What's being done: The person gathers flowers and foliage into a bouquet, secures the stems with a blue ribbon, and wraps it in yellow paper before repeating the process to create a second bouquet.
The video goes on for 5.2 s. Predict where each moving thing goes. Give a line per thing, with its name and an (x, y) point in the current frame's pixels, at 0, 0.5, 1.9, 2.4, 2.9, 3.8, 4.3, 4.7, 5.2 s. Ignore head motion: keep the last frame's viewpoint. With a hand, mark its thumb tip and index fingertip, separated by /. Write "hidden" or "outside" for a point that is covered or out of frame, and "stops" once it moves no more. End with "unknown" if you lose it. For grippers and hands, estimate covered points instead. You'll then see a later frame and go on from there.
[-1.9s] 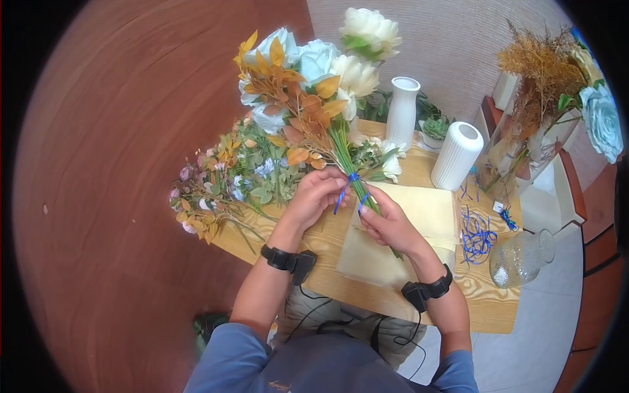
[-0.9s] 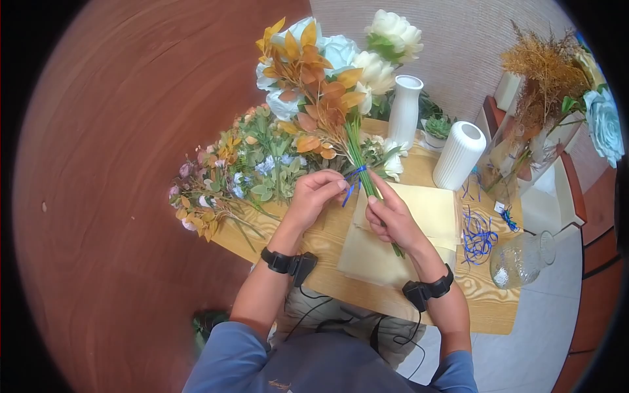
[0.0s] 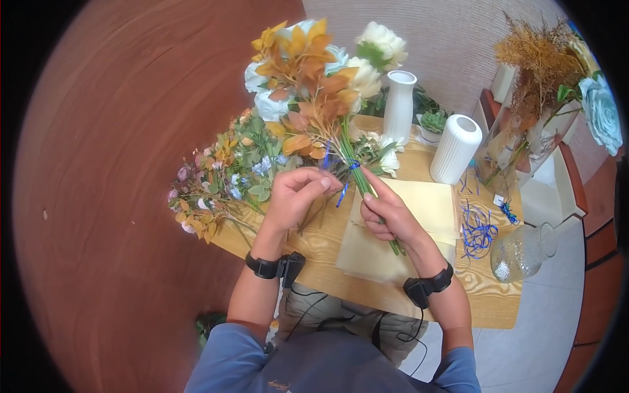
mixed flower bouquet: (326, 103) (315, 110) (305, 110) (306, 116) (314, 107) (287, 123) (281, 129) (300, 120) (315, 113)
blue ribbon: (350, 169) (345, 177) (338, 182) (340, 183) (345, 173) (341, 191) (340, 186) (340, 183) (347, 176)
left hand: (326, 181)/(334, 182) (338, 176)/(343, 178) (332, 175)/(339, 176) (331, 183)/(346, 169) (337, 180)/(343, 176) (355, 156)/(355, 160) (366, 148)/(365, 141) (322, 194)/(326, 192) (337, 191)/(338, 189)
right hand: (367, 197)/(361, 170) (362, 203)/(355, 175) (358, 206)/(352, 175) (358, 207)/(350, 180) (360, 204)/(356, 173) (355, 209)/(348, 182) (352, 214)/(344, 186) (359, 209)/(350, 181) (363, 199)/(359, 172)

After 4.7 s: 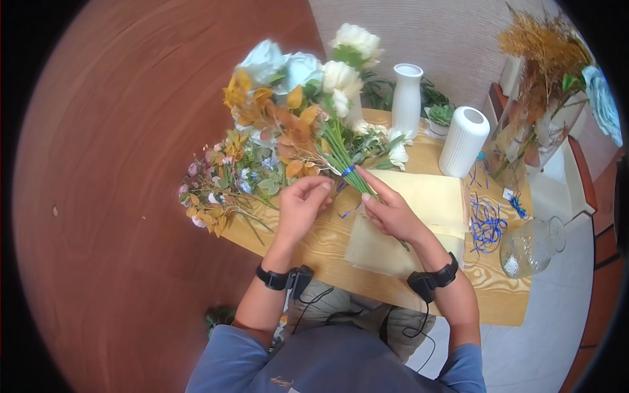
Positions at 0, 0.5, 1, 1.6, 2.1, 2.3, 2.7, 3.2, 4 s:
mixed flower bouquet: (307, 113) (321, 106) (320, 98) (300, 110) (300, 119) (300, 123) (308, 126) (308, 130) (304, 131)
blue ribbon: (347, 174) (354, 168) (358, 164) (345, 175) (351, 185) (352, 190) (352, 197) (353, 200) (355, 202)
left hand: (330, 186)/(334, 183) (344, 182)/(346, 180) (330, 171)/(341, 173) (342, 149)/(359, 143) (347, 150)/(356, 158) (347, 152)/(351, 166) (351, 159)/(350, 177) (352, 163)/(349, 180) (349, 162)/(345, 180)
right hand: (366, 200)/(357, 173) (370, 190)/(367, 164) (371, 190)/(368, 161) (363, 200)/(355, 173) (363, 204)/(355, 186) (362, 208)/(353, 195) (364, 189)/(360, 192) (359, 190)/(358, 194) (375, 186)/(380, 182)

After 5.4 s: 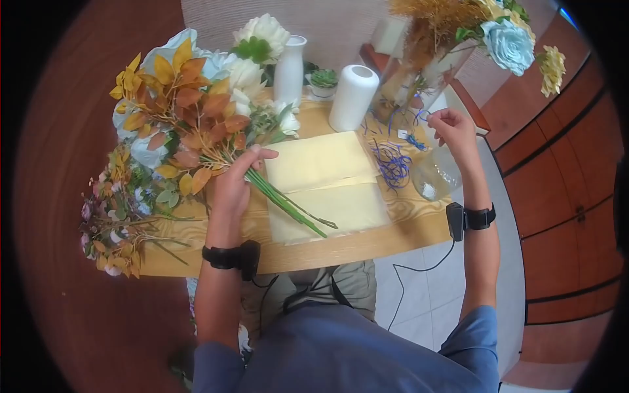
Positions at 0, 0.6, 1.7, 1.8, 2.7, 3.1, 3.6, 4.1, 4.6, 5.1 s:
mixed flower bouquet: (201, 116) (204, 117) (242, 92) (246, 84) (287, 54) (280, 46) (268, 57) (273, 61) (252, 71) (253, 78)
blue ribbon: (418, 115) (399, 166) hidden hidden hidden hidden hidden hidden hidden hidden
orange and yellow leaf branch: hidden hidden hidden (222, 86) (166, 124) (114, 165) (121, 214) (117, 209) stops
left hand: (253, 147)/(251, 167) (257, 148)/(255, 167) (287, 146)/(303, 152) (286, 152)/(298, 154) (232, 158)/(244, 166) (170, 186)/(182, 189) (155, 206)/(160, 202) (169, 203)/(151, 199) (269, 156)/(278, 160) (262, 159)/(271, 162)
right hand: (430, 119)/(430, 120) (416, 152)/(416, 148) (287, 176)/(289, 190) (287, 171)/(287, 184) (291, 148)/(294, 155) (292, 146)/(295, 154) (293, 152)/(294, 158) (291, 147)/(285, 158) (274, 167)/(271, 170) (275, 169)/(269, 165)

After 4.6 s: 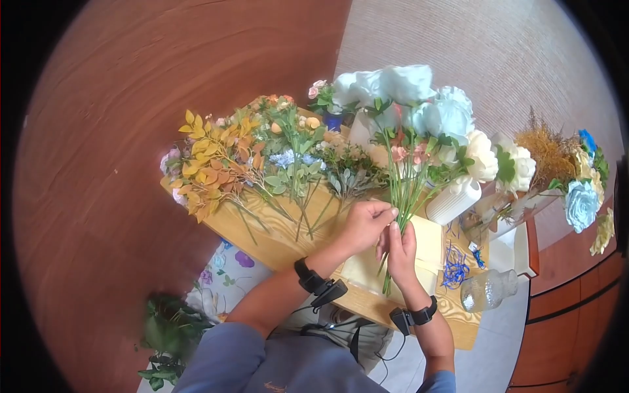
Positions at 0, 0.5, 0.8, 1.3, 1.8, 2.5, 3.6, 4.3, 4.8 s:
mixed flower bouquet: (418, 145) (415, 150) (414, 151) (429, 157) (463, 168) (474, 166) (460, 159) (445, 144) hidden
light blue rose bunch: (408, 103) (398, 107) (390, 108) (368, 108) (336, 109) (264, 47) (241, 100) stops
left hand: (396, 212)/(398, 219) (388, 211)/(391, 217) (387, 210)/(396, 211) (387, 214)/(396, 216) (375, 205)/(383, 206) (276, 107)/(286, 106) (284, 127)/(283, 128) (380, 185)/(379, 184) (376, 203)/(379, 208)
right hand: (394, 222)/(389, 223) (394, 224)/(389, 218) (396, 223)/(392, 214) (399, 222)/(396, 216) (408, 219)/(405, 214) (425, 217)/(423, 210) (417, 220)/(414, 212) (411, 216)/(400, 212) (415, 215)/(405, 216)

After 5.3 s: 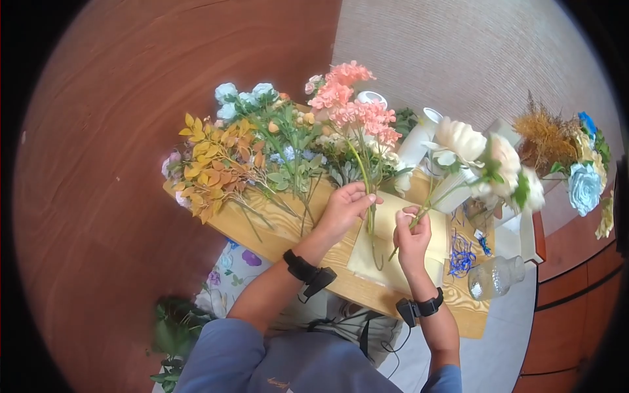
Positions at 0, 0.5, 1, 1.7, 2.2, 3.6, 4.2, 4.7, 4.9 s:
small white flower stem: (356, 155) (363, 146) (349, 133) (331, 138) stops
pink hydrangea stem: (354, 110) (353, 106) (409, 92) (425, 94) (412, 89) (253, 59) (204, 58) (169, 64) (170, 67)
cream peony bunch: (484, 165) (407, 143) (460, 143) (467, 144) (460, 140) (446, 114) (365, 67) (263, 89) (264, 106)
left hand: (372, 196)/(375, 191) (379, 200)/(384, 192) (365, 199)/(370, 193) (323, 180)/(322, 174) (395, 242)/(390, 234) (300, 181)/(302, 172) (251, 184)/(252, 172) (224, 188)/(224, 176) (222, 189)/(222, 177)
right hand: (400, 213)/(405, 210) (381, 220)/(381, 220) (408, 207)/(408, 209) (415, 210)/(416, 211) (404, 208)/(404, 207) (441, 200)/(425, 189) (374, 147)/(361, 138) (273, 125)/(276, 119) (261, 140)/(269, 141)

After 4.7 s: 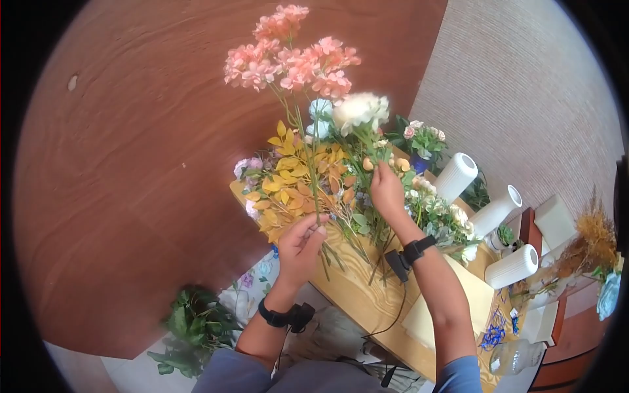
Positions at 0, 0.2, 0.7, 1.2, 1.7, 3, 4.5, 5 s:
pink hydrangea stem: (293, 67) (292, 70) (377, 104) (425, 135) (318, 139) (328, 143) stops
cream peony bunch: (362, 118) (357, 135) (362, 133) stops
white vase with flared neck: (493, 213) (493, 213) (493, 213) (493, 213) (493, 213) (493, 213) (514, 255) (514, 256)
left hand: (322, 229)/(324, 216) (319, 229)/(321, 216) (369, 246)/(372, 236) (412, 270)/(415, 265) (366, 223)/(367, 223) (520, 219)/(514, 206) (528, 250)/(526, 239) (514, 225)/(518, 212)
right hand: (377, 169)/(379, 162) (358, 178)/(364, 180) (386, 217)/(380, 221) (416, 266)/(415, 255) (420, 274)/(419, 262) (534, 269)/(544, 263) (532, 272)/(542, 269) (532, 272)/(542, 270)

